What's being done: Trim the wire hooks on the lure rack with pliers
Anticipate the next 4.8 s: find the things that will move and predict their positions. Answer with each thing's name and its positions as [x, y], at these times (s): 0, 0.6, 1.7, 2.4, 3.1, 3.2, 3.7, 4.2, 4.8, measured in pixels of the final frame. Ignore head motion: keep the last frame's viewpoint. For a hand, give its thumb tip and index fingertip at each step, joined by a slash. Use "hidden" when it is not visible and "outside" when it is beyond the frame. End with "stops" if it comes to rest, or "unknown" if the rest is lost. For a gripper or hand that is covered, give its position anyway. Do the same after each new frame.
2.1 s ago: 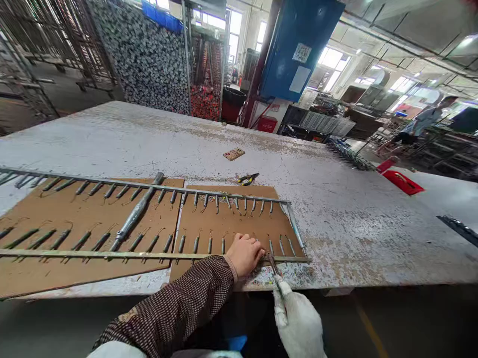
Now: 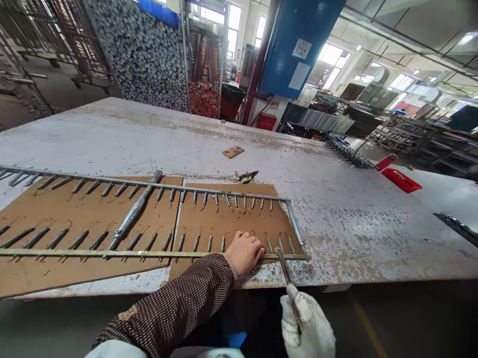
metal pliers: [286, 272] [289, 271] [272, 270] [273, 272] [283, 267] [280, 266] [281, 271] [272, 267] [278, 271]

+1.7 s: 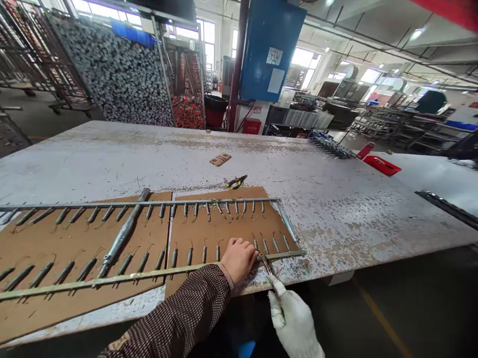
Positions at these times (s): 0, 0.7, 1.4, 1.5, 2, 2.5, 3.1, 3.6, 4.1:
metal pliers: [269, 271] [270, 272] [279, 266] [275, 266] [277, 270] [268, 267] [274, 271] [278, 266] [269, 270]

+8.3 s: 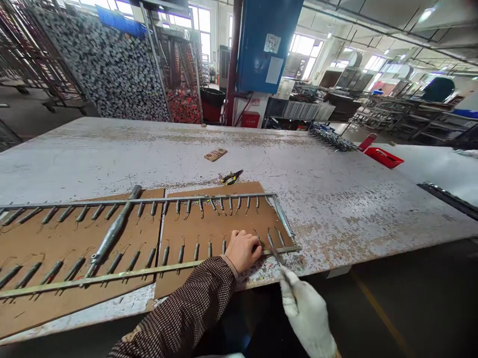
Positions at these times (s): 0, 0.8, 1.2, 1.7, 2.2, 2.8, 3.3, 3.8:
metal pliers: [280, 263] [288, 260] [286, 263] [287, 269] [280, 268] [287, 267] [289, 266] [279, 266]
right hand: [286, 286]/[285, 270] [291, 286]/[290, 271] [289, 286]/[287, 270] [292, 290]/[290, 274] [289, 295]/[287, 278] [288, 296]/[288, 278] [290, 292]/[290, 276] [287, 291]/[288, 275]

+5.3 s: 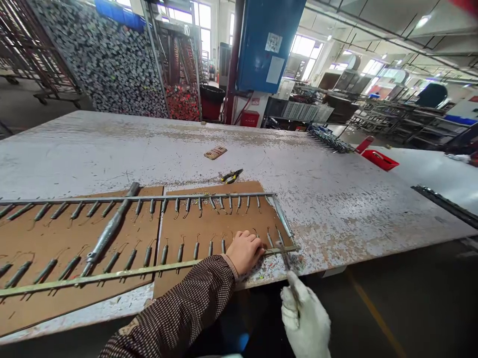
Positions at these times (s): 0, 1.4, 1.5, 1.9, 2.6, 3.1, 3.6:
metal pliers: [287, 264] [277, 267] [287, 261] [292, 263] [274, 266] [292, 260] [276, 263]

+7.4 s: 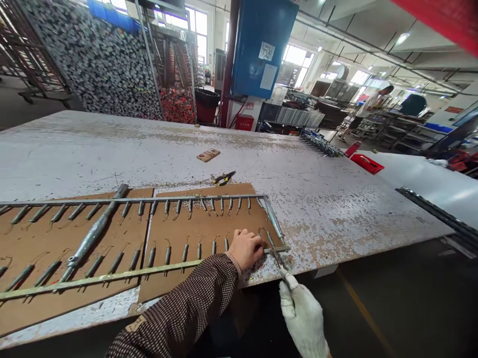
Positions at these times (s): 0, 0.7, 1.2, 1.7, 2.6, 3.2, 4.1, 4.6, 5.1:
metal pliers: [279, 262] [286, 257] [280, 265] [291, 260] [291, 257] [290, 255] [283, 260] [272, 247] [276, 245]

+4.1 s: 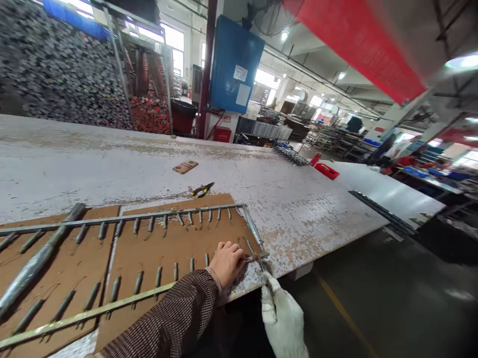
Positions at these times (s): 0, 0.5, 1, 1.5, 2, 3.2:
metal pliers: [263, 270] [252, 258] [256, 255] [254, 263] [261, 252] [262, 265]
right hand: [265, 289]/[265, 272] [255, 277]/[256, 264] [259, 277]/[257, 261] [260, 281]/[257, 265] [264, 281]/[261, 264] [267, 289]/[266, 273]

